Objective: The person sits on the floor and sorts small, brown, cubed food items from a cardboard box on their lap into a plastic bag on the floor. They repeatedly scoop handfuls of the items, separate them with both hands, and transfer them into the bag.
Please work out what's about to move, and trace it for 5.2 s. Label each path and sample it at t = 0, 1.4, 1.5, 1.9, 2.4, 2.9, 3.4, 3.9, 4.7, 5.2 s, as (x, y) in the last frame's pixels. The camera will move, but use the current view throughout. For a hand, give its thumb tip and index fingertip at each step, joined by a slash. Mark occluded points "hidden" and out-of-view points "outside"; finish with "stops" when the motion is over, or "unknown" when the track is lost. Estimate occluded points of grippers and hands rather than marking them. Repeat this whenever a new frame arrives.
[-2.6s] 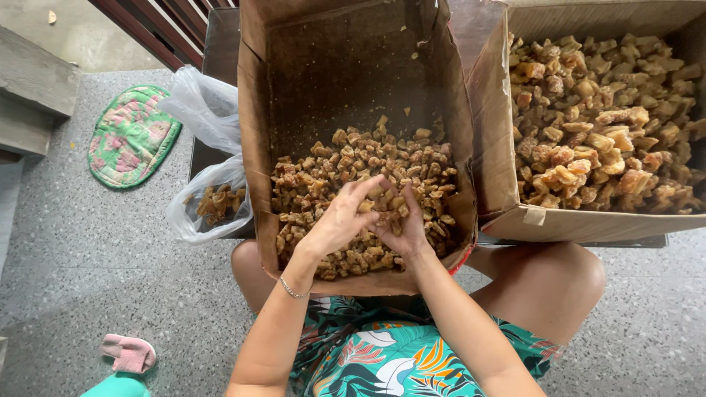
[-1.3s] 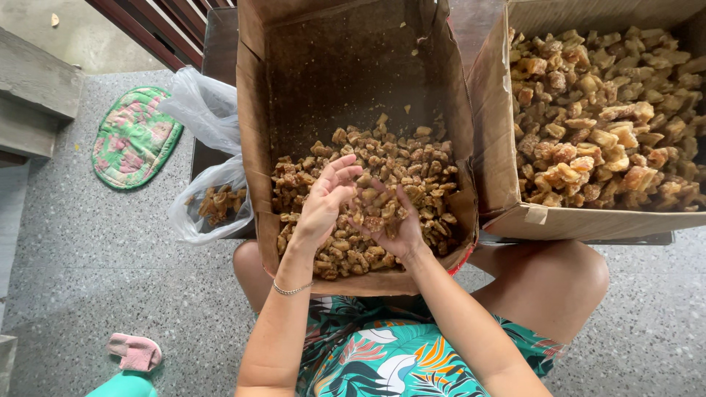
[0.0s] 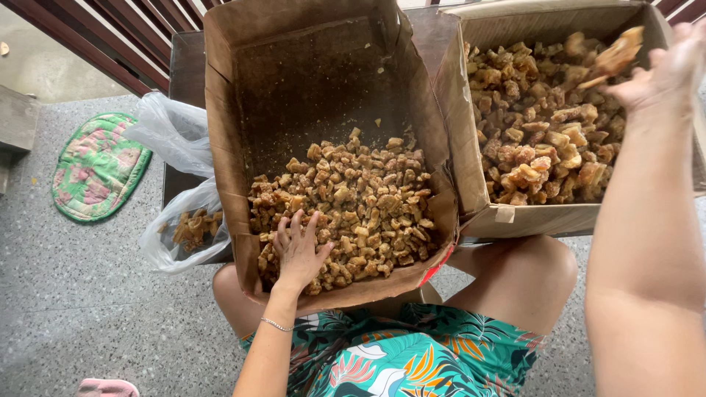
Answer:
handful of brown food cubes: hidden (360, 208) (363, 212) (362, 214) (357, 220) (359, 213) (376, 207) (366, 217) (371, 223) (369, 225)
left hand: (330, 247)/(317, 216) (352, 216)/(344, 190) (361, 222)/(361, 186) (342, 219)/(339, 211) (339, 214)/(346, 213) (350, 213)/(347, 209) (369, 218)/(366, 197) (335, 198)/(351, 190) (364, 203)/(362, 202) (371, 215)/(365, 197)
right hand: outside/(669, 29) (382, 189)/(367, 190) (384, 187)/(356, 192) (381, 189)/(354, 190) (370, 201)/(352, 202) (367, 204)/(361, 201) (385, 190)/(369, 189) (390, 187)/(361, 197) (377, 194)/(359, 204) (376, 197)/(357, 207)

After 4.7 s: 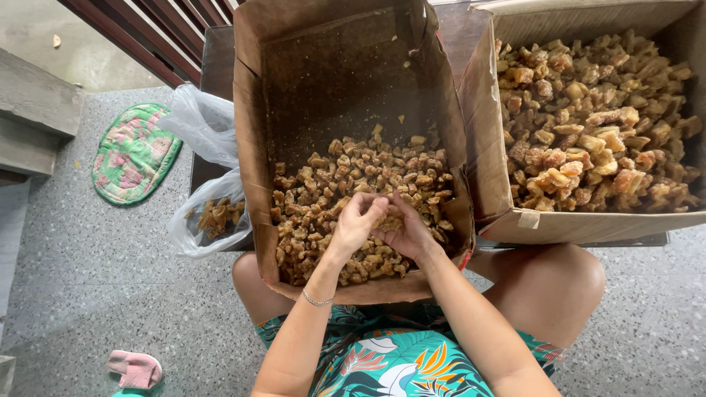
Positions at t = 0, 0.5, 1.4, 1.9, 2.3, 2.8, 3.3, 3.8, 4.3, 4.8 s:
handful of brown food cubes: (389, 219) (388, 221) (385, 221) (387, 220) (391, 206) (412, 203) (404, 204) (415, 200) (411, 201) (435, 197)
left hand: (384, 199)/(382, 198) (390, 211)/(385, 193) (368, 216)/(378, 197) (378, 215)/(381, 202) (355, 194)/(353, 177) (333, 191)/(329, 174) (335, 204)/(342, 193) (374, 191)/(375, 173) (377, 201)/(378, 190) (402, 225)/(396, 193)
right hand: (397, 191)/(378, 199) (397, 193)/(376, 202) (389, 196)/(377, 207) (390, 201)/(379, 203) (407, 189)/(385, 184) (427, 181)/(409, 184) (423, 183)/(402, 183) (437, 178)/(414, 178) (435, 179)/(410, 176) (457, 179)/(440, 169)

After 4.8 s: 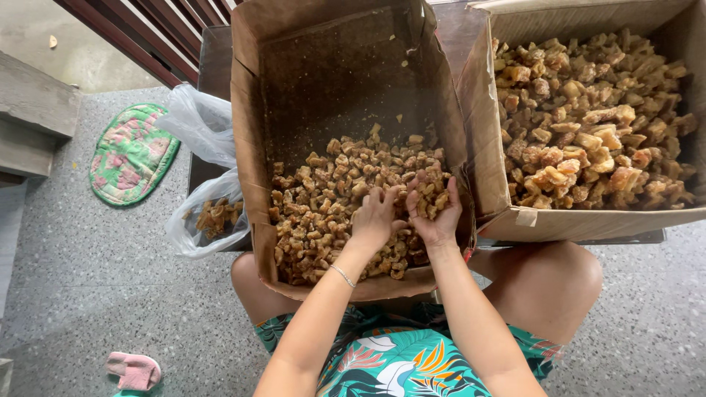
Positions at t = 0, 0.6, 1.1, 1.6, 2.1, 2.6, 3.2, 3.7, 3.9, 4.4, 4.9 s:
handful of brown food cubes: (431, 196) (408, 204) (400, 205) (607, 95) hidden hidden hidden hidden hidden hidden hidden
pile of small brown food cubes: (355, 203) (355, 203) (355, 203) (355, 203) (355, 203) (356, 203) (357, 197) (352, 201) (354, 202) (347, 191) (342, 205)
left hand: (399, 225)/(392, 193) (356, 215)/(359, 193) (352, 208)/(358, 194) (335, 218)/(334, 209) (335, 216)/(334, 207) (431, 180)/(449, 147) (355, 209)/(352, 194) (316, 150)/(294, 142) (344, 172)/(335, 154) (303, 127)/(298, 114) (332, 187)/(337, 170)
right hand: (453, 178)/(436, 168) (425, 181)/(403, 175) (413, 185)/(398, 178) (642, 73)/(641, 57) (646, 64)/(611, 71) (467, 184)/(460, 178) (398, 184)/(415, 164) (399, 140)/(415, 119) (366, 158)/(379, 152) (371, 114)/(377, 100) (347, 187)/(349, 180)

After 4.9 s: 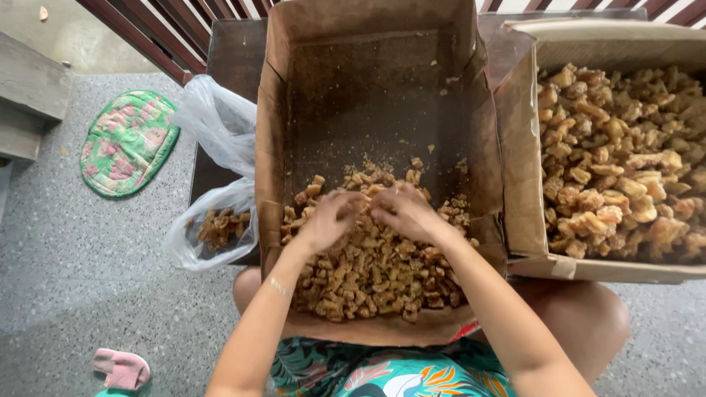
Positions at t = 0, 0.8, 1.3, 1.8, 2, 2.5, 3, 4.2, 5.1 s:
left hand: (358, 216)/(363, 197) (371, 283)/(349, 234) (353, 258)/(351, 249) (381, 274)/(377, 251) (382, 275)/(378, 251) (389, 273)/(380, 245) (371, 254)/(382, 247) (372, 251)/(379, 247) (374, 257)/(382, 245)
right hand: (374, 218)/(375, 208) (390, 281)/(397, 235) (404, 242)/(401, 233) (396, 262)/(384, 254) (398, 262)/(388, 249) (397, 261)/(390, 242) (400, 261)/(391, 241) (409, 264)/(393, 249) (402, 256)/(387, 252)

